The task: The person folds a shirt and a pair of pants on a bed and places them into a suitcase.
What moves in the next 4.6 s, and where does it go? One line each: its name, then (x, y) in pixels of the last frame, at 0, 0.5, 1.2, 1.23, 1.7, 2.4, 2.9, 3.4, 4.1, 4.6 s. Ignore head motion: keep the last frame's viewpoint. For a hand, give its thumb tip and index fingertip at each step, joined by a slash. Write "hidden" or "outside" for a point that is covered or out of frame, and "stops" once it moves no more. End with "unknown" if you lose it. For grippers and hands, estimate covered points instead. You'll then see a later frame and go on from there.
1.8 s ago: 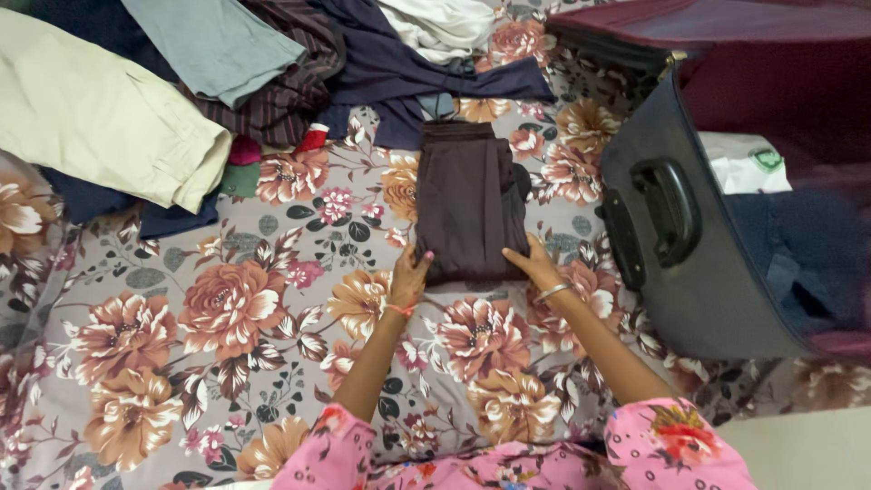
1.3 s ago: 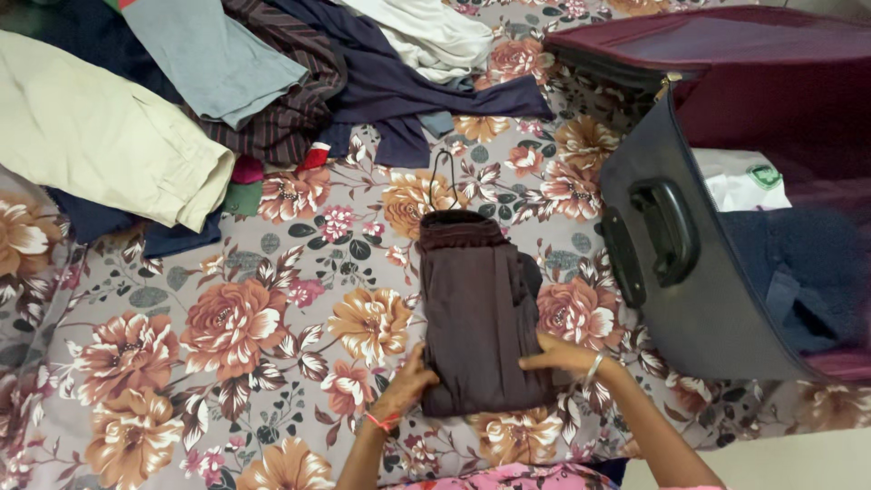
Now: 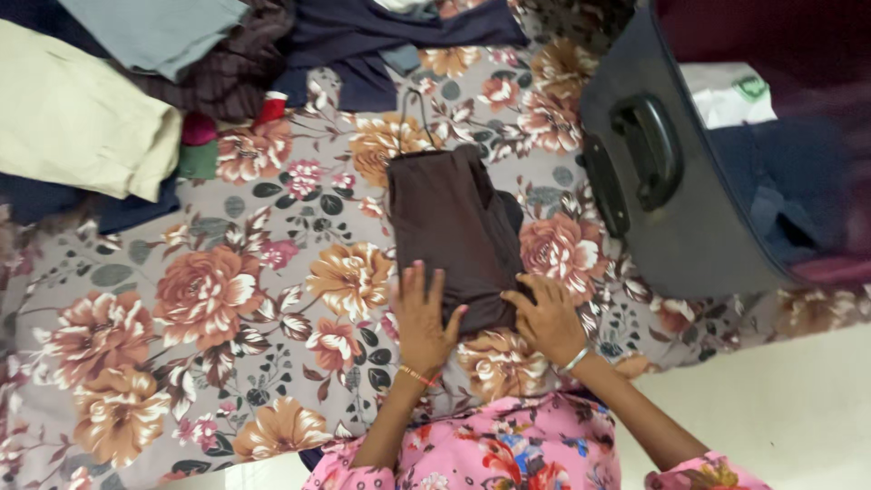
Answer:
dark brown drawstring pants: (452, 238) (461, 235) (459, 236) (459, 236) (461, 246) (452, 235) (455, 162) (445, 243) stops
left hand: (465, 307)/(436, 268) (453, 331)/(425, 320) (411, 333)/(408, 324) (412, 335)/(408, 322) (410, 305)/(401, 285) (416, 205)/(370, 185) (429, 148)/(411, 141) (384, 314)/(409, 301) (456, 293)/(442, 267) (440, 285)/(429, 271)
right hand: (517, 314)/(508, 291) (502, 316)/(527, 301) (535, 312)/(531, 296) (533, 315)/(529, 294) (533, 278)/(534, 259) (466, 202)/(503, 161) (498, 146)/(490, 112) (529, 299)/(510, 294) (483, 250)/(500, 224) (485, 258)/(490, 251)

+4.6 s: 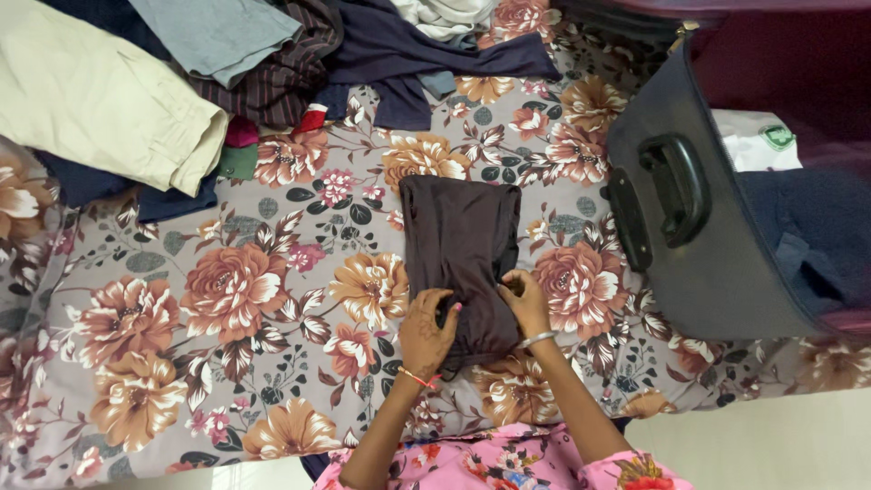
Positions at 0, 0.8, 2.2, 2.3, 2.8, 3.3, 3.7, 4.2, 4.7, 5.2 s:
dark brown drawstring pants: (463, 265) (464, 278) (468, 260) (467, 255) (458, 318) (470, 323) (471, 327) (465, 322) (470, 334) (569, 325)
left hand: (458, 305)/(448, 291) (463, 211)/(441, 180) (422, 186)/(408, 157) (416, 189)/(409, 158) (389, 362)/(390, 344) (460, 331)/(452, 296) (491, 331)/(465, 288) (428, 315)/(398, 299) (450, 340)/(419, 314) (529, 334)/(513, 289)
right hand: (501, 284)/(507, 276) (457, 226)/(481, 186) (501, 189)/(508, 177) (512, 197)/(521, 172) (527, 346)/(516, 339) (498, 342)/(505, 293) (488, 334)/(507, 289) (511, 328)/(526, 300) (518, 337)/(507, 309) (653, 340)/(633, 302)

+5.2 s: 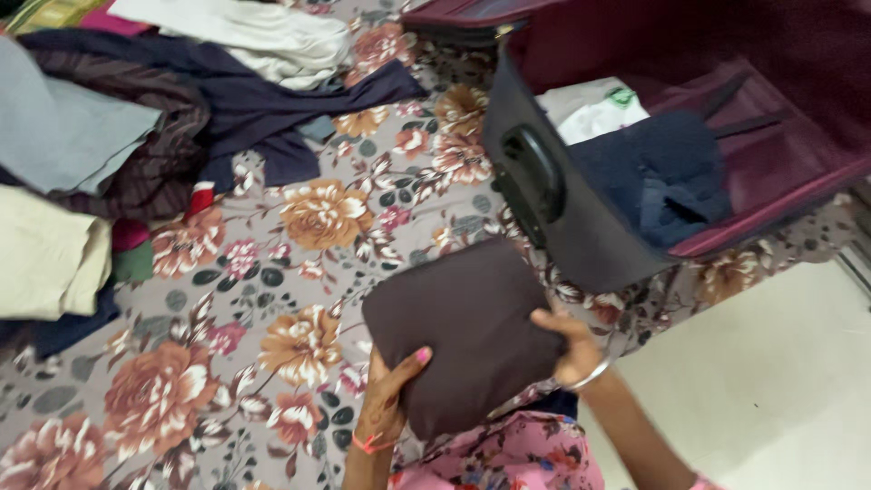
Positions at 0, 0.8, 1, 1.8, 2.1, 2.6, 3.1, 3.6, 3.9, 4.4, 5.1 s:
dark brown drawstring pants: (465, 331) (575, 72) (543, 100) (546, 125) (518, 133) (522, 135) (518, 129) (523, 133) (525, 137) hidden hidden
left hand: (423, 354)/(407, 315) (522, 75)/(527, 79) (493, 100)/(496, 107) (536, 113)/(511, 116) (562, 174)/(551, 180) (542, 167)/(532, 176) (544, 156)/(532, 159) (557, 185)/(529, 139) (555, 146)/(541, 126) (536, 115)/(531, 96) (298, 292)/(278, 268)
right hand: (540, 318)/(520, 289) (661, 46)/(650, 33) (603, 77)/(601, 58) (574, 126)/(577, 114) (553, 166)/(557, 161) (549, 164)/(561, 157) (546, 152)/(554, 135) (549, 157)/(549, 118) (554, 154)/(549, 117) (544, 109)/(528, 78) (297, 276)/(295, 245)

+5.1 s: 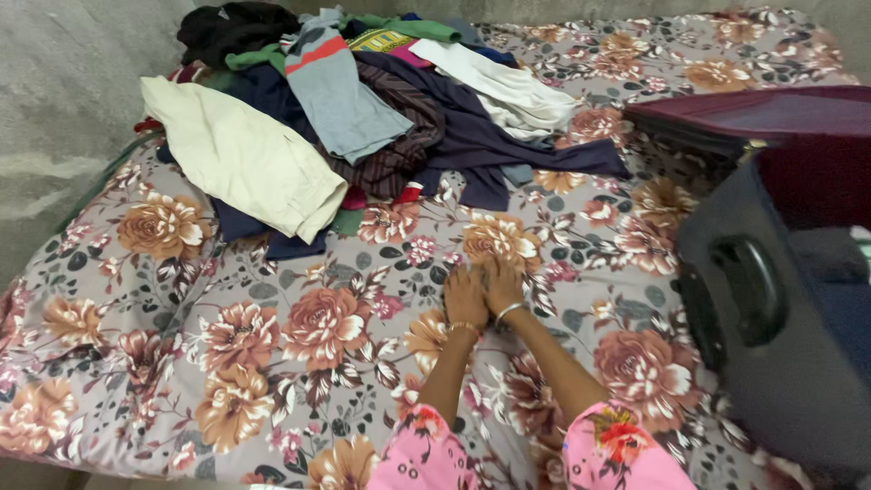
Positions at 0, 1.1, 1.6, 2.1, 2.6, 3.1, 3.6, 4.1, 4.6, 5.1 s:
navy purple leggings: (470, 136) (478, 144) (468, 166) (436, 215) (435, 247) (491, 287) (517, 329) (540, 343) (513, 299) (513, 299)
dark maroon striped garment: (406, 140) (406, 140) (406, 140) (406, 140) (380, 189) (413, 237) (420, 255) (435, 264) (425, 264) (402, 246)
left hand: (480, 291)/(474, 265) (487, 256)/(473, 229) (484, 268)/(488, 251) (490, 343)/(493, 329) (453, 298)/(445, 286) (531, 366)/(536, 360) (529, 335)/(540, 346) (467, 321)/(441, 296) (460, 310)/(447, 299) (439, 323)/(389, 284)
right hand: (480, 279)/(489, 253) (493, 234)/(497, 222) (502, 281)/(508, 282) (490, 322)/(492, 303) (504, 387)/(506, 368) (538, 316)/(524, 303) (563, 339)/(540, 337) (589, 342)/(583, 321) (475, 306)/(457, 264) (435, 282)/(423, 248)

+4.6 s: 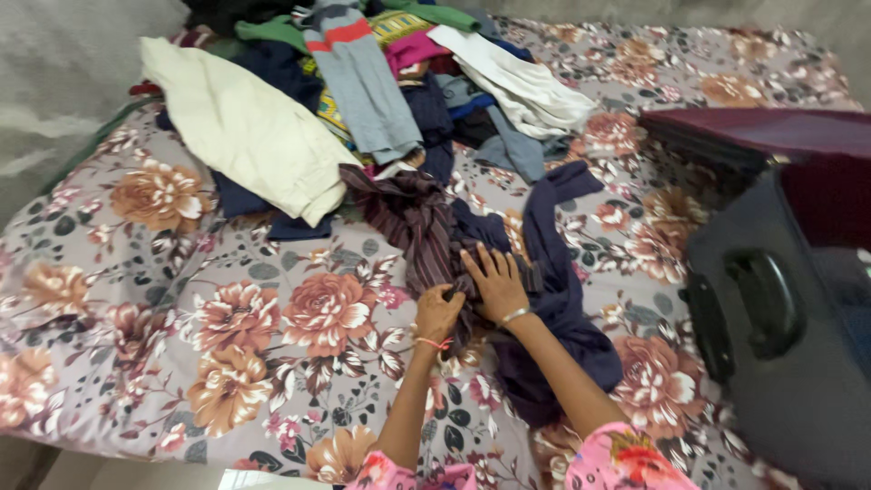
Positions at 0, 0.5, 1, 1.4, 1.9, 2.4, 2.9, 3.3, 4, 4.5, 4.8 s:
navy purple leggings: (551, 320) (551, 320) (551, 320) (530, 295) (528, 337) (512, 339) (525, 318) (549, 323) (541, 265) (538, 238) (536, 244)
dark maroon striped garment: (429, 245) (408, 225) (260, 253) (223, 280) stops
left hand: (460, 294)/(447, 282) (439, 305)/(392, 262) (282, 258)/(215, 277) (452, 293)/(431, 270) (486, 279)/(493, 270) (452, 263)/(465, 263) (446, 244)/(456, 241) (500, 239)/(505, 237) (443, 160)/(429, 148) (504, 298)/(480, 268) (497, 286)/(505, 279)
right hand: (477, 290)/(465, 246) (433, 266)/(423, 230) (332, 276)/(318, 240) (481, 273)/(487, 242) (514, 288)/(516, 306) (549, 283)/(551, 301) (553, 266)/(542, 241) (570, 294)/(558, 220) (623, 183)/(639, 156) (553, 300)/(575, 257) (520, 303)/(509, 278)

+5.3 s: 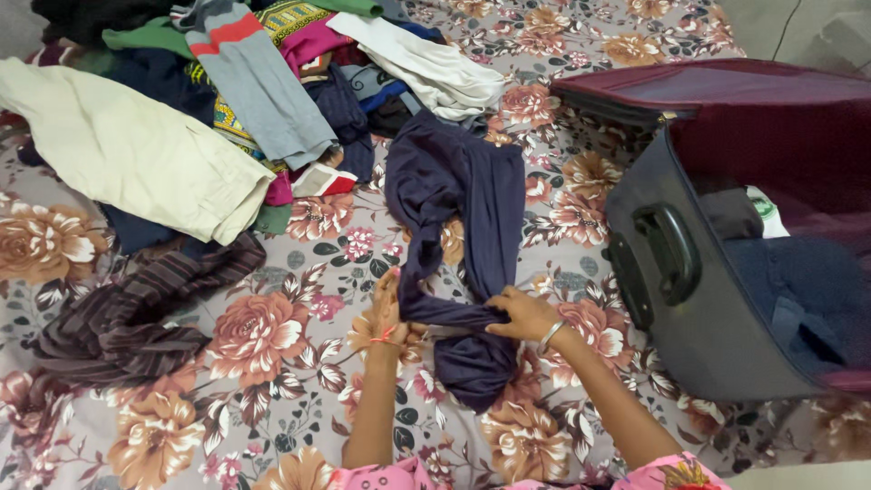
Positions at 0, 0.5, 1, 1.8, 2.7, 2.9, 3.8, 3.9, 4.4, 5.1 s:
left hand: (398, 278)/(404, 270) (435, 319)/(397, 306) (450, 328)/(435, 300) (451, 335)/(442, 305) (452, 326)/(438, 309) (449, 329)/(439, 309) (446, 325)/(429, 307) (452, 331)/(434, 313) (410, 335)/(377, 321) (374, 354)/(394, 356)
right hand: (488, 331)/(488, 303) (462, 340)/(474, 298) (464, 338)/(479, 307) (455, 337)/(474, 301) (474, 320)/(478, 310) (474, 317)/(478, 312) (491, 309)/(496, 301) (482, 323)/(490, 300) (510, 330)/(514, 323) (576, 349)/(577, 327)

